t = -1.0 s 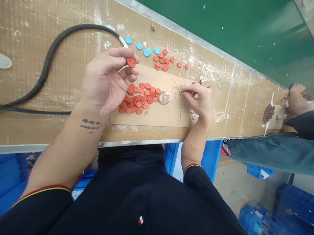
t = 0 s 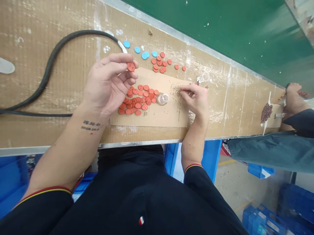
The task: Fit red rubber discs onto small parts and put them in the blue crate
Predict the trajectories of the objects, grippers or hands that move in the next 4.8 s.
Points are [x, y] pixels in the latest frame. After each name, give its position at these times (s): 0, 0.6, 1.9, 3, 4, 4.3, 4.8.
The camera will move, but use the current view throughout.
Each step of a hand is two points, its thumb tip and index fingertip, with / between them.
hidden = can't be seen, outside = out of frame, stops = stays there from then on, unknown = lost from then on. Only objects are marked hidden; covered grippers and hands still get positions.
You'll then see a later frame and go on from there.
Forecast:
red rubber disc: [131, 67] [156, 89] [166, 97] [166, 101] [158, 96] [159, 97] [165, 104]
small red and metal pronged part: [182, 90] [188, 98] [174, 100] [175, 102] [164, 98] [190, 100] [181, 104]
left hand: [131, 69]/[130, 59] [159, 91]/[157, 84] [170, 106]/[164, 94] [168, 111]/[164, 105] [167, 103]/[152, 103] [164, 103]/[152, 94] [167, 110]/[162, 100]
right hand: [182, 93]/[178, 89] [191, 101]/[188, 101] [172, 104]/[174, 101] [171, 108]/[180, 104] [163, 103]/[162, 103] [184, 106]/[192, 102] [176, 111]/[192, 107]

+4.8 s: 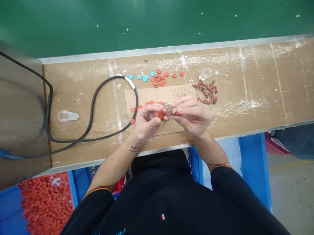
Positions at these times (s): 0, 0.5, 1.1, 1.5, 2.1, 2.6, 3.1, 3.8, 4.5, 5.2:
red rubber disc: [161, 115] [161, 114] [160, 112] [165, 113] [165, 114] [165, 114] [166, 113] [164, 109] stops
small red and metal pronged part: [171, 112] [167, 115] [165, 112] [172, 112] [172, 112] [171, 112] [172, 112] [168, 109] stops
left hand: [162, 119]/[159, 112] [163, 118]/[156, 117] [163, 119]/[159, 114] [167, 122]/[163, 113] [166, 122]/[164, 116] [166, 121]/[165, 116] [167, 121]/[166, 116] [164, 119]/[163, 110] [164, 122]/[162, 115] [162, 121]/[162, 111]
right hand: [171, 118]/[177, 114] [166, 117]/[166, 114] [165, 117]/[167, 114] [168, 118]/[171, 115] [167, 118]/[172, 115] [167, 118]/[172, 116] [167, 118]/[173, 116] [167, 113]/[167, 112] [166, 113]/[166, 113] [165, 114]/[167, 111]

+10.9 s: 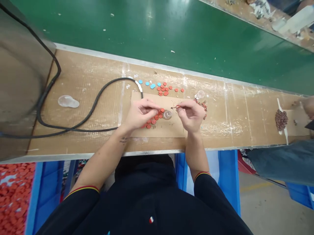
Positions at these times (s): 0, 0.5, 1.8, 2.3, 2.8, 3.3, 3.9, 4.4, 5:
red rubber disc: hidden hidden [151, 99] [150, 98] [150, 98] [150, 99] [150, 99] [160, 108] [162, 109]
small red and metal pronged part: [175, 107] [165, 111] [176, 110] [173, 114] [170, 114] [170, 114] [170, 113] [179, 111] [180, 112]
left hand: [159, 110]/[159, 109] [166, 114]/[167, 112] [155, 98]/[153, 97] [155, 100]/[150, 96] [157, 102]/[149, 96] [157, 102]/[151, 96] [156, 101]/[149, 96] [165, 111]/[161, 105] [167, 113]/[163, 106]
right hand: [178, 105]/[176, 105] [167, 114]/[165, 111] [175, 112]/[174, 108] [171, 116]/[170, 115] [170, 117]/[168, 116] [171, 116]/[170, 115] [170, 116]/[169, 117] [179, 115]/[180, 112] [181, 114]/[184, 116]

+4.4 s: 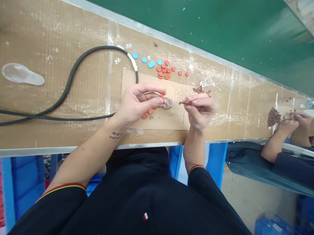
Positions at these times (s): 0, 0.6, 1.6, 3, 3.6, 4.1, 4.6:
red rubber disc: [162, 97] [165, 98] [155, 88] [169, 101] [169, 102] [169, 103] [170, 106]
small red and metal pronged part: [184, 102] [186, 104] [182, 101] [179, 103] [176, 105] [175, 106] [174, 107]
left hand: [168, 102]/[163, 93] [172, 106]/[166, 95] [160, 94]/[155, 84] [172, 108]/[169, 96] [172, 110]/[169, 97] [173, 112]/[169, 100] [175, 113]/[168, 104]
right hand: [185, 107]/[186, 103] [188, 107]/[190, 109] [184, 103]/[182, 103] [179, 110]/[182, 105] [175, 111]/[179, 109] [172, 111]/[176, 110] [171, 114]/[173, 111]

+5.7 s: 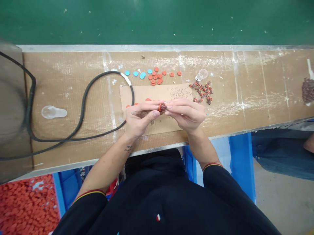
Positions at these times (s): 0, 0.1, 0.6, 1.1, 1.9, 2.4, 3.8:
red rubber disc: [160, 107] [160, 107] [162, 109] [164, 111] [166, 116] [162, 112] [162, 111]
small red and metal pronged part: [164, 108] [164, 108] [166, 109] [168, 112] [171, 117] [166, 112] [166, 112]
left hand: [160, 114]/[157, 109] [159, 114]/[157, 109] [160, 116]/[160, 109] [163, 120]/[162, 112] [164, 126]/[168, 117] [161, 120]/[161, 113] [162, 122]/[162, 112]
right hand: [163, 114]/[164, 110] [163, 116]/[163, 110] [162, 118]/[166, 110] [165, 120]/[168, 112] [169, 129]/[170, 117] [164, 120]/[165, 118] [166, 117]/[165, 119]

